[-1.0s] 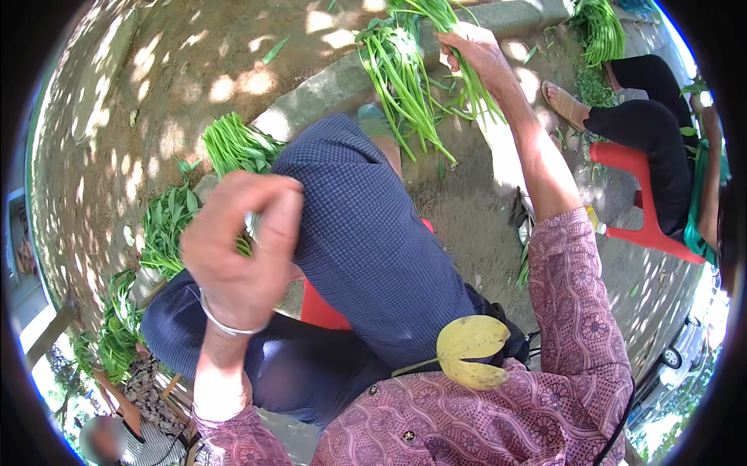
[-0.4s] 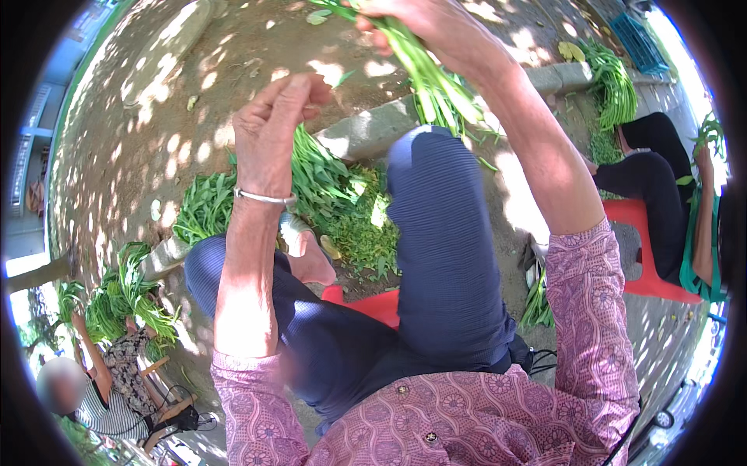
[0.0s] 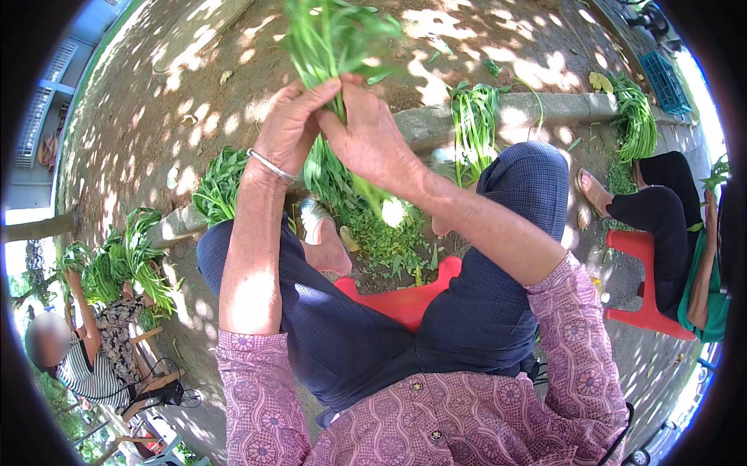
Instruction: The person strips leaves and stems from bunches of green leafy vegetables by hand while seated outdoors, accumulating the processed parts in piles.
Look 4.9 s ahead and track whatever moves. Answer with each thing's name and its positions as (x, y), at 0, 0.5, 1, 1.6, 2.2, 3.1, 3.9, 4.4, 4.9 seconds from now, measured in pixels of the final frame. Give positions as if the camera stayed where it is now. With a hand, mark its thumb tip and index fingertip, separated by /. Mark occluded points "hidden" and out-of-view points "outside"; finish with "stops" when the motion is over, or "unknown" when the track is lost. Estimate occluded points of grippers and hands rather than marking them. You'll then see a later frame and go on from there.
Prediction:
bunch of water spinach: (330, 84) (332, 88) (328, 74) (350, 70) (338, 71) (292, 109) (312, 113) (298, 83) (320, 87)
left hand: (331, 79)/(347, 72) (337, 108)/(342, 108) (309, 87)/(321, 107) (332, 104)/(324, 107) (306, 100)/(303, 108) (281, 90)/(290, 87) (314, 110)/(324, 106) (302, 111)/(305, 114) (304, 109)/(314, 128)
right hand: (320, 113)/(334, 109) (347, 156)/(364, 152) (412, 47)/(401, 58) (399, 64)/(388, 66) (489, 33)/(479, 25) (316, 169)/(327, 144) (329, 169)/(340, 148) (347, 125)/(351, 129) (369, 73)/(358, 75)

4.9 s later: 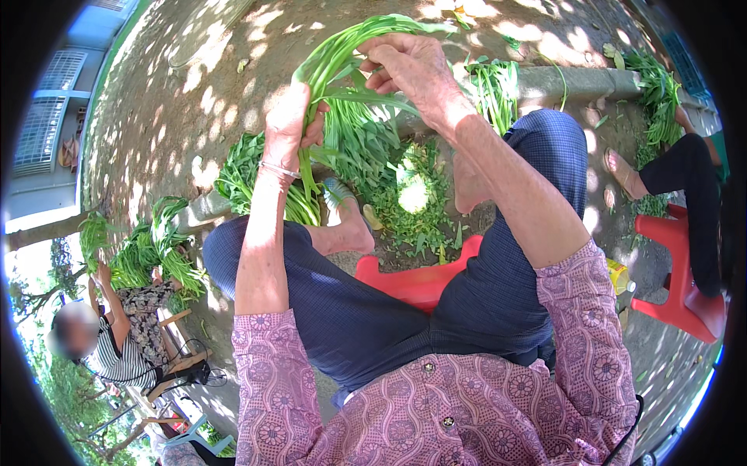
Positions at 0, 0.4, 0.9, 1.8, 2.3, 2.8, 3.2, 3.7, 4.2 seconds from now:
bunch of water spinach: (324, 68) (317, 62) (296, 66) (309, 58) (302, 63) (311, 68) (318, 70) (323, 75) (333, 98)
left hand: (310, 90)/(323, 108) (305, 91)/(310, 105) (291, 90)/(291, 96) (297, 88)/(298, 92) (262, 82)/(295, 99) (275, 81)/(303, 108) (284, 79)/(289, 113) (296, 71)/(279, 100) (309, 94)/(287, 112)
right hand: (371, 50)/(362, 53) (369, 55)/(366, 65) (360, 84)/(355, 88) (364, 89)/(365, 85) (352, 97)/(354, 101) (358, 96)/(362, 99) (356, 99)/(361, 107) (357, 77)/(366, 92) (358, 61)/(358, 57)

